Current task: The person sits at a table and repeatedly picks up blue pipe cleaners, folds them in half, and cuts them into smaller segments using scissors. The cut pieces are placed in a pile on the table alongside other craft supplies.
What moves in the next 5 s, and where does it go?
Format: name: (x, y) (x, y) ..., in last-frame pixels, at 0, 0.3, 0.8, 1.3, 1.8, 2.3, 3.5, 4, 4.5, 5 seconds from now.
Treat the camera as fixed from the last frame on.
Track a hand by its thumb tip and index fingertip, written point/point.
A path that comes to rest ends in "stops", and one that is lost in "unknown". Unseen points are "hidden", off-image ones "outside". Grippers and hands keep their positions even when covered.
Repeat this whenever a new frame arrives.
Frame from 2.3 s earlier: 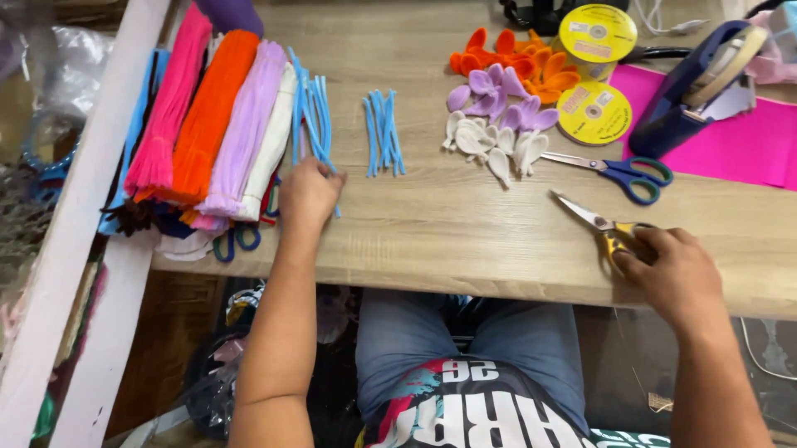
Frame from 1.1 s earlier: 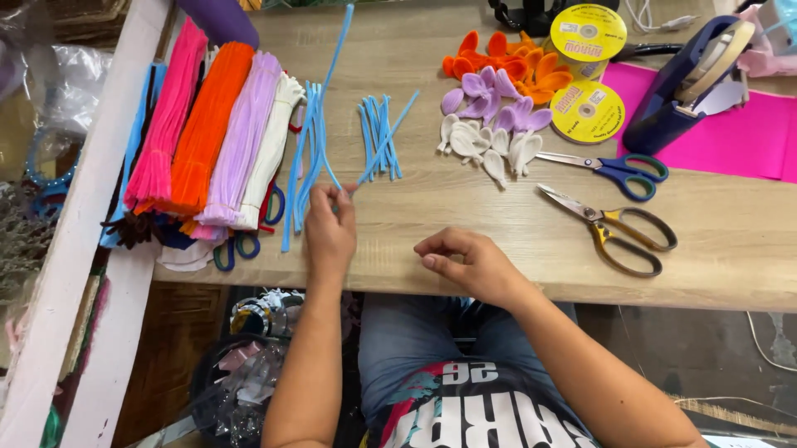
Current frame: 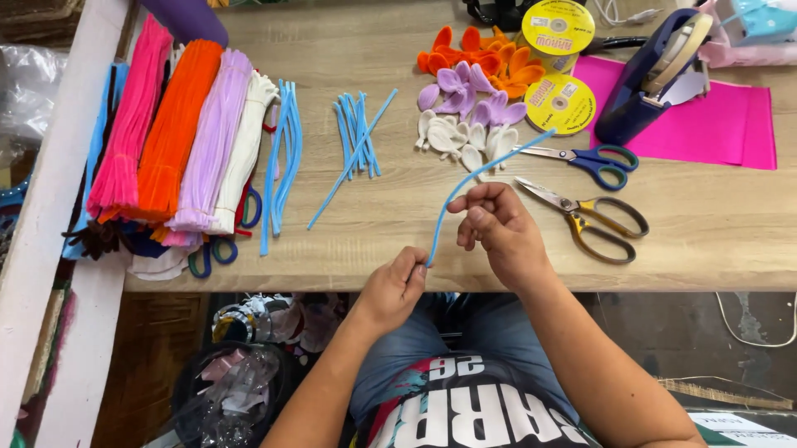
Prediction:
yellow-handled scissors: (579, 214) (579, 214) (579, 214) (579, 214) (579, 214) (579, 214) (579, 214) (579, 214) (576, 213) (537, 241)
blue pipe cleaner: (473, 177) (465, 211) (483, 214) (475, 223) (456, 294) (457, 302) (413, 220) (405, 224) (412, 255) (407, 239)
left hand: (424, 267)/(427, 262) (421, 266)/(428, 260) (407, 267)/(414, 263) (357, 239)/(360, 235) (421, 228)/(418, 219) (424, 230)/(425, 222) (359, 201)/(361, 201) (344, 208)/(342, 205) (418, 232)/(430, 242) (394, 213)/(416, 226)
right hand: (473, 211)/(473, 194) (469, 209)/(464, 205) (499, 190)/(478, 196) (545, 186)/(533, 171) (437, 245)/(441, 234) (434, 248)/(432, 240) (464, 241)/(466, 224) (456, 232)/(456, 224) (581, 221)/(592, 201) (554, 266)/(543, 261)

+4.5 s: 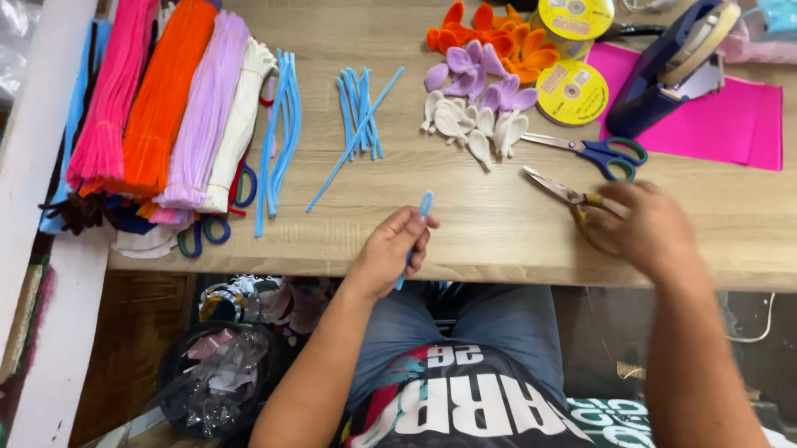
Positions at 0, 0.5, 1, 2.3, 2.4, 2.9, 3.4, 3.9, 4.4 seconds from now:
yellow-handled scissors: (584, 204) (544, 231) (467, 273) (582, 208) stops
blue pipe cleaner: (413, 240) (410, 224) (414, 226) (328, 112) (336, 114) hidden hidden hidden hidden
blue pipe cleaner: (356, 138) (356, 138) (356, 138) (356, 138) (356, 138) (360, 112) (491, 225) (505, 208) (465, 292)
left hand: (422, 217)/(433, 228) (398, 195)/(420, 210) (403, 201)/(426, 218) (332, 103)/(335, 93) (329, 113)/(323, 95) (340, 169)/(335, 173) (431, 262)/(429, 259) (371, 234)/(368, 238) (423, 223)/(422, 214)
right hand: (587, 212)/(599, 192) (558, 257)/(546, 251) (485, 292)/(455, 300) (596, 229)/(604, 213) (595, 229)/(605, 214) (592, 212)/(599, 201) (503, 212)/(488, 210) (573, 195)/(563, 180) (456, 251)/(462, 230)

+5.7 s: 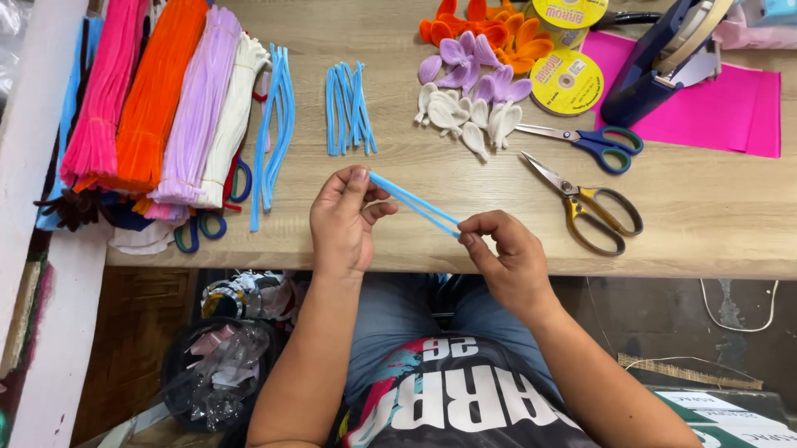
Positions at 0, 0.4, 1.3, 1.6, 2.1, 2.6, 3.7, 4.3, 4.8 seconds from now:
yellow-handled scissors: (578, 197) (578, 197) (578, 197) (577, 199) (550, 213) (461, 270) (511, 236) (615, 215) (614, 208)
blue pipe cleaner: (416, 204) (420, 200) (428, 238) (403, 232) (394, 218) (406, 216) (386, 194) hidden hidden
left hand: (362, 173)/(366, 173) (361, 174)/(365, 174) (440, 238)/(441, 254) (405, 212)/(422, 226) (380, 204)/(403, 228) (392, 207)/(414, 235) (377, 194)/(394, 215) (287, 85)/(295, 79) (278, 166)/(272, 165)
right hand: (467, 235)/(463, 226) (469, 228)/(476, 213) (472, 229)/(469, 218) (579, 224)/(594, 205) (564, 245)/(553, 235) (490, 293)/(451, 296) (495, 258)/(496, 263) (625, 239)/(637, 221) (634, 219)/(646, 197)

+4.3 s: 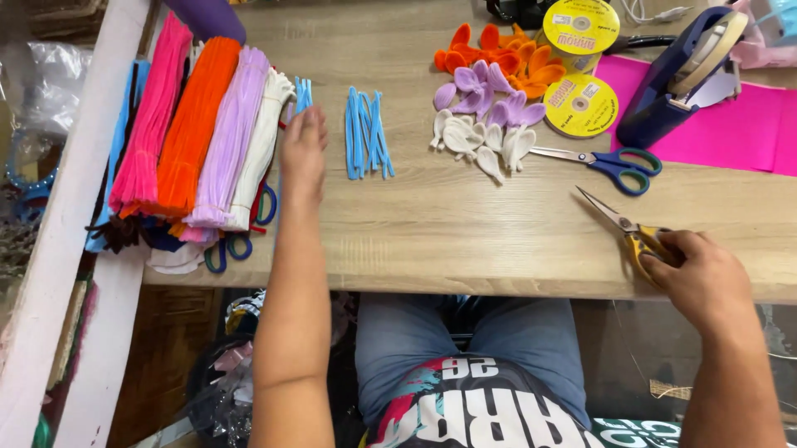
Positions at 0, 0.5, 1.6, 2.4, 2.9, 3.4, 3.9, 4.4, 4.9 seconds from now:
blue pipe cleaner: hidden (290, 155) (438, 206) (496, 226) (483, 262) (477, 292) (459, 238) (438, 220) (444, 218)
left hand: (311, 113)/(318, 107) (301, 188)/(295, 187) (407, 242)/(406, 220) (393, 255)/(389, 255) (375, 227)/(373, 222) (446, 233)/(448, 223) (419, 203)/(420, 197) (386, 190)/(388, 188) (388, 194)/(389, 194)
right hand: (647, 258)/(660, 240) (656, 238)/(668, 215) (444, 256)/(439, 226) (566, 205)/(558, 193) (569, 205)/(571, 195) (461, 248)/(462, 242) (471, 251)/(472, 233) (487, 244)/(488, 229) (492, 240)/(495, 225)

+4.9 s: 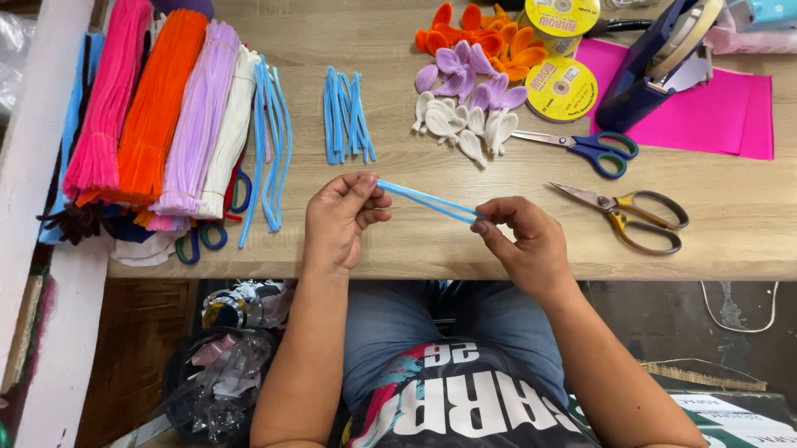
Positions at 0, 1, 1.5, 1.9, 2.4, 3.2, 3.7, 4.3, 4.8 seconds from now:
yellow-handled scissors: (618, 209) (618, 209) (592, 228) (459, 278) (445, 257) (560, 229) (646, 228) (637, 212) (637, 212)
blue pipe cleaner: (428, 203) (420, 251) (398, 228) (398, 215) (412, 225) (319, 132) hidden hidden hidden
blue pipe cleaner: hidden hidden hidden hidden hidden hidden (267, 144) (229, 49) (470, 225)
left hand: (371, 179)/(372, 179) (432, 227)/(444, 234) (390, 197)/(417, 198) (396, 206)/(414, 205) (412, 216)/(419, 225) (311, 103)/(324, 101) (291, 162)/(276, 160) (262, 142)/(262, 145) (406, 251)/(404, 245)
right hand: (477, 225)/(480, 209) (622, 210)/(629, 190) (609, 251)/(596, 233) (478, 304)/(445, 306) (470, 275)/(432, 288) (546, 255)/(551, 256) (656, 250)/(672, 227) (602, 227)/(597, 212) (489, 214)/(474, 212)

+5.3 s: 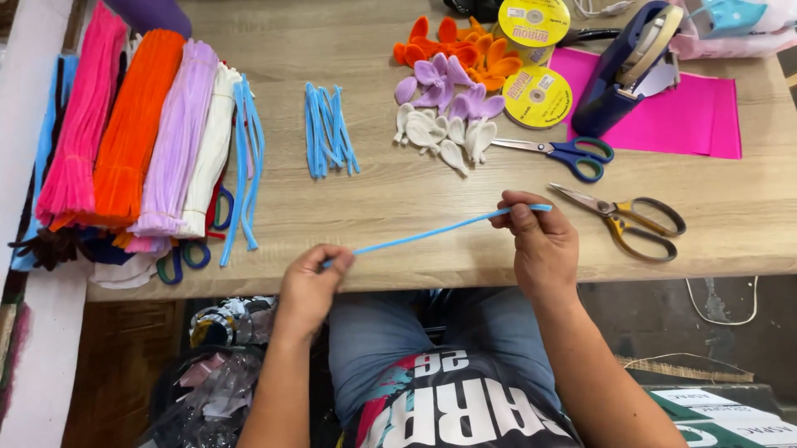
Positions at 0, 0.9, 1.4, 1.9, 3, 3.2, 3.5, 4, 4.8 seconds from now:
yellow-handled scissors: (615, 214) (615, 214) (615, 214) (615, 214) (615, 214) (615, 214) (615, 214) (615, 216) (436, 284)
blue pipe cleaner: (438, 231) (440, 278) (444, 297) (409, 231) (408, 218) (405, 236) (419, 274) (368, 235) (390, 233)
left hand: (347, 257)/(349, 254) (413, 236)/(417, 219) (422, 242)/(426, 228) (363, 199)/(368, 195) (356, 204)/(363, 200) (356, 208)/(352, 198) (434, 262)/(433, 280) (365, 211)/(372, 211) (394, 218)/(399, 216)
right hand: (518, 206)/(509, 194) (426, 246)/(426, 236) (428, 248)/(427, 241) (446, 256)/(444, 234) (453, 237)/(457, 229) (453, 243)/(454, 237) (453, 262)/(451, 250) (627, 238)/(639, 209) (450, 310)/(428, 309)

